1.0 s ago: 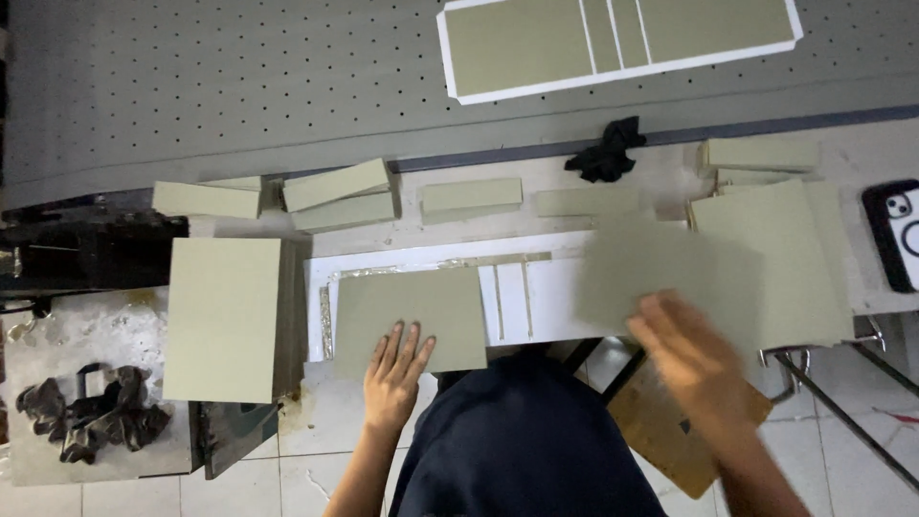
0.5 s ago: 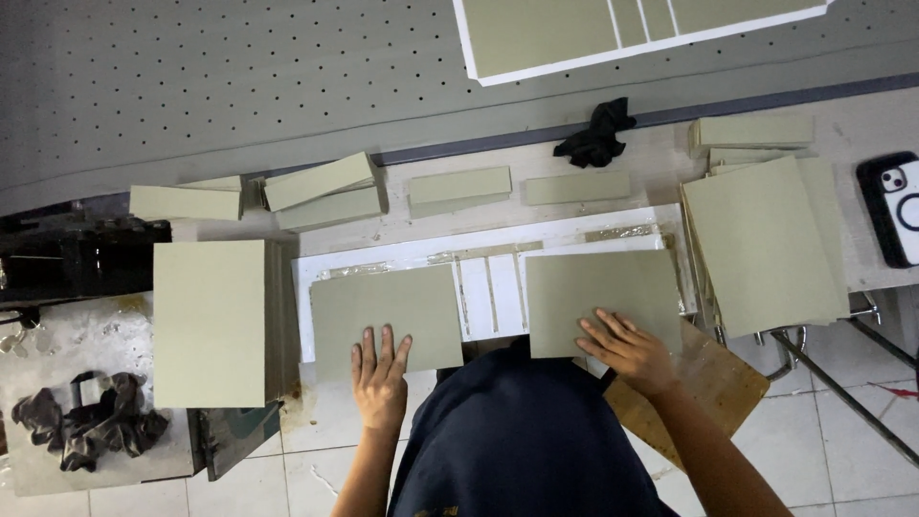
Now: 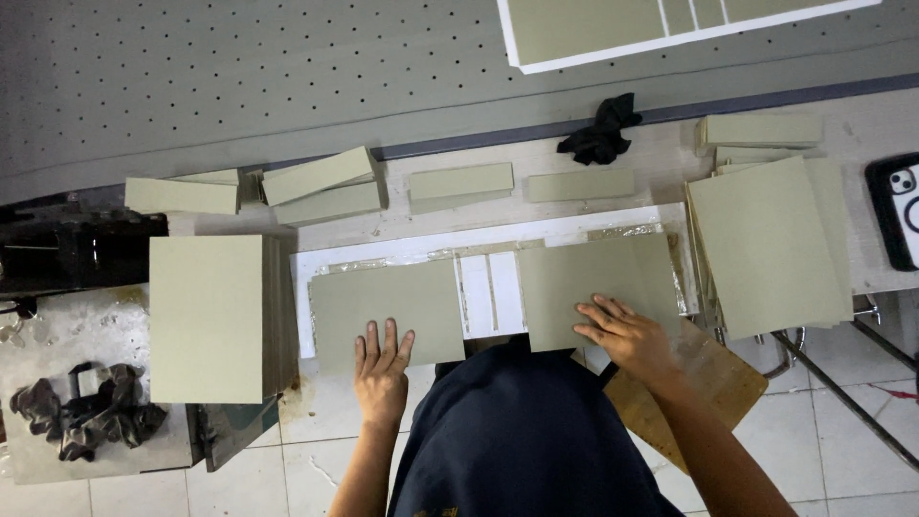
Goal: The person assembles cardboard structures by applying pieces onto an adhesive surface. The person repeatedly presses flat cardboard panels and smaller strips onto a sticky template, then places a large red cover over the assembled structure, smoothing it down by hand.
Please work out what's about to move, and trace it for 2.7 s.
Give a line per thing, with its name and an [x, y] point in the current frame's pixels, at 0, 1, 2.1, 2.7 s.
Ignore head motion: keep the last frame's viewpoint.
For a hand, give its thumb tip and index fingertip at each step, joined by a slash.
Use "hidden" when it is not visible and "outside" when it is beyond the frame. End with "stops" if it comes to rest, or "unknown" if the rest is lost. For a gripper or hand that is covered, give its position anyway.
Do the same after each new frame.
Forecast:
large grey-green cardboard panel: [386, 314] [391, 313] [391, 291] [391, 291]
large grey-green cardboard panel: [599, 293] [596, 288] [602, 265] [602, 265]
narrow cardboard strip: [461, 181] [461, 181] [468, 154] [479, 283]
narrow cardboard strip: [580, 184] [580, 184] [531, 235] [511, 282]
left hand: [388, 355]/[412, 332] [398, 358]/[410, 321] [435, 193]/[446, 170] [480, 302]/[466, 279]
right hand: [585, 330]/[574, 323] [571, 332]/[561, 314] [545, 233]/[546, 216] [509, 281]/[522, 273]

